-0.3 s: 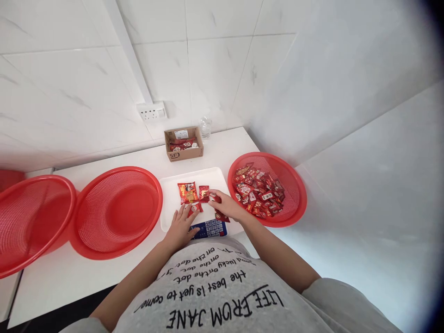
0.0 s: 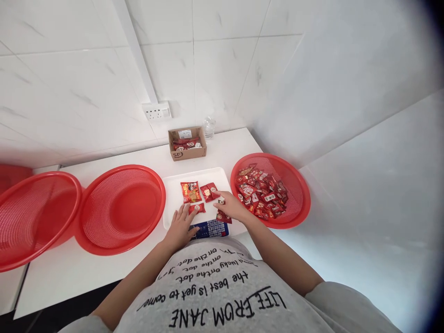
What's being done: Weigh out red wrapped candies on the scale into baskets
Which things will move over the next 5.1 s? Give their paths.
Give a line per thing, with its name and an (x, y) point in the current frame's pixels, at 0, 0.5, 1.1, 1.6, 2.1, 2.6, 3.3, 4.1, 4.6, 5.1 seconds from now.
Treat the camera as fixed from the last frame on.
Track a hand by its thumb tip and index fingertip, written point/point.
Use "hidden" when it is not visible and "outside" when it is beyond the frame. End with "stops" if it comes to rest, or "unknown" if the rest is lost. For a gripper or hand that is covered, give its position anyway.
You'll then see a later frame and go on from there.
red plastic basket: (119, 209) (119, 209) (119, 209) (119, 209) (119, 209) (121, 212) (124, 184) (126, 169) stops
red plastic basket: (37, 219) (37, 219) (37, 219) (37, 219) (37, 219) (37, 219) (37, 219) (20, 217) (27, 240) (27, 240)
dark red patterned packet: (223, 216) (206, 203) stops
left hand: (196, 227)/(197, 209) (196, 227)/(194, 208) (204, 228)/(208, 212) (199, 223)/(200, 206) (183, 218)/(180, 203) (157, 227)/(152, 217) (153, 199)/(152, 194) (58, 232)/(63, 231) (89, 245)/(85, 233) (144, 195)/(140, 186)
right hand: (214, 204)/(211, 191) (212, 200)/(207, 189) (215, 201)/(212, 199) (203, 201)/(200, 190) (205, 194)/(203, 185) (222, 194)/(222, 186) (233, 199)/(236, 192) stops

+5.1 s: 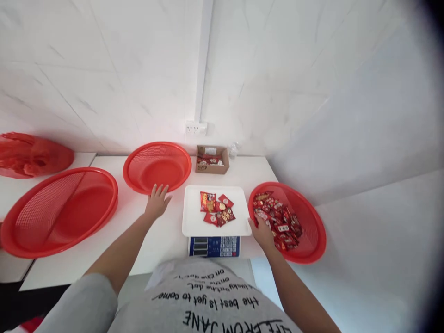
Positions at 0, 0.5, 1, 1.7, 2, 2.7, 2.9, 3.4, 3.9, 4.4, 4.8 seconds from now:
red and orange snack packet: (207, 202) (207, 202) (207, 202) (207, 202) (208, 203) (193, 196) (173, 174) (165, 176) (165, 176) (165, 176) hidden
dark red patterned packet: (225, 216) (225, 216) (225, 216) (225, 216) (225, 216) (225, 216) (225, 216) (228, 219) (226, 213) (194, 198) (165, 173)
small red candy packet: (211, 218) (211, 218) (213, 223) (208, 221) hidden hidden hidden (161, 187) stops
red square candy packet: (225, 201) (225, 201) (225, 201) (225, 201) (225, 201) (225, 201) (225, 201) (228, 203) (213, 204) (197, 206) hidden
left hand: (170, 197)/(167, 188) (209, 222)/(208, 211) (211, 224)/(213, 222) (210, 223)/(210, 222) (210, 205)/(209, 200) (193, 184)/(188, 186) (177, 164)/(167, 162) (236, 229)/(235, 206) (229, 221)/(227, 211) (202, 195)/(196, 194) (163, 165)/(150, 162)

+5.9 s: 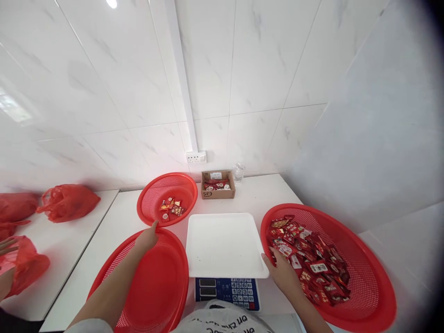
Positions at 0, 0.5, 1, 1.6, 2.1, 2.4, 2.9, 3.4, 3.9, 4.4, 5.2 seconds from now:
red plastic basket: (167, 199) (135, 203) (109, 258) stops
red plastic basket: (140, 285) (140, 285) (132, 259) (171, 249) (179, 259) (177, 259) (169, 256) (177, 213) stops
orange-red wrapped candy: hidden hidden hidden hidden hidden hidden hidden (313, 252) (232, 238) (232, 238) (217, 236)
left hand: (155, 234)/(156, 222) (132, 234)/(127, 226) (171, 231)/(156, 222) (181, 241)/(175, 226) (191, 245)/(184, 230) (194, 252)/(185, 234) (190, 266)/(183, 243) (194, 263)/(192, 244) (220, 269)/(222, 246) (233, 270)/(235, 245) (220, 249)/(221, 235)
right hand: (264, 254)/(268, 248) (264, 254)/(268, 248) (264, 253)/(267, 247) (293, 275)/(298, 250) (310, 258)/(303, 257) (294, 277)/(299, 256) (309, 268)/(303, 258) (314, 250)/(315, 247) (243, 240)/(243, 227) unknown

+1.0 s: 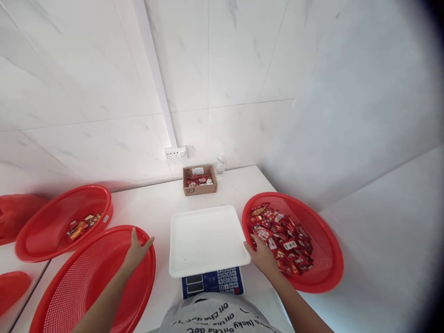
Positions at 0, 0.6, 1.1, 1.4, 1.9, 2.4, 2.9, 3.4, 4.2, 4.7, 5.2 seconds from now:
red plastic basket: (97, 285) (148, 261) (158, 273) (156, 272) (148, 268) (155, 218) stops
orange-red wrapped candy: hidden hidden hidden hidden hidden (287, 234) (216, 232) (216, 232) (202, 233) (196, 233) (196, 233)
left hand: (153, 235)/(134, 227) (165, 243)/(157, 229) (175, 246)/(167, 231) (180, 253)/(169, 235) (176, 267)/(167, 245) (179, 264)/(176, 245) (207, 265)/(207, 242) (219, 263)/(219, 238) (206, 245)/(206, 231) (194, 256)/(194, 235) (190, 257)/(190, 242)
right hand: (247, 241)/(249, 235) (271, 256)/(275, 233) (284, 239)/(279, 238) (272, 257)/(275, 239) (283, 247)/(278, 239) (287, 232)/(288, 229) (227, 233)/(227, 221) unknown

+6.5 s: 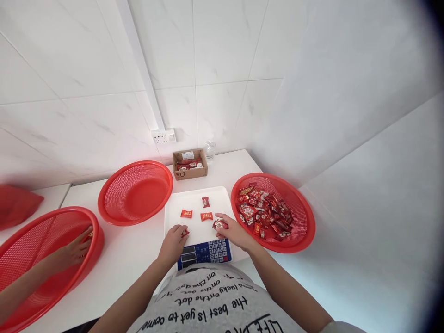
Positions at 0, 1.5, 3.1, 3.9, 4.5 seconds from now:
red and white wrapped candy: (220, 225) (205, 215) (203, 213) (199, 213) hidden
left hand: (186, 234)/(189, 228) (198, 234)/(204, 228) (209, 221)/(207, 206) (189, 235)/(189, 220) (206, 228)/(204, 209)
right hand: (214, 229)/(213, 214) (214, 233)/(209, 219) (249, 229)/(248, 223) (256, 206)/(254, 206) (236, 215)/(236, 207)

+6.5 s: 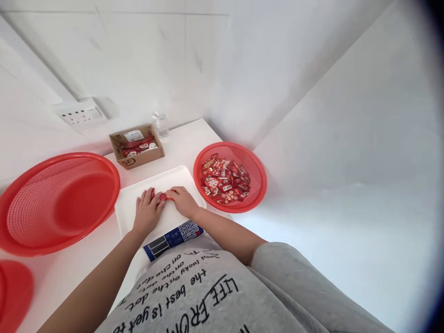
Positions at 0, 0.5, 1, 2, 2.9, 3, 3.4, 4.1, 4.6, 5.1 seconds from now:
left hand: (162, 202)/(160, 193) (163, 201)/(162, 192) (165, 202)/(161, 192) (153, 224)/(146, 207) (159, 228)/(164, 220) (160, 227)/(165, 221) (160, 225)/(159, 216) (170, 207)/(155, 191) (161, 207)/(160, 196) (162, 228)/(161, 200)
right hand: (171, 198)/(164, 194) (222, 184)/(222, 174) (214, 185)/(212, 178) (212, 202)/(211, 198) (216, 197)/(213, 198) (217, 189)/(213, 188) (189, 202)/(185, 195) (205, 196)/(204, 188) (170, 219)/(163, 215) (208, 194)/(208, 182)

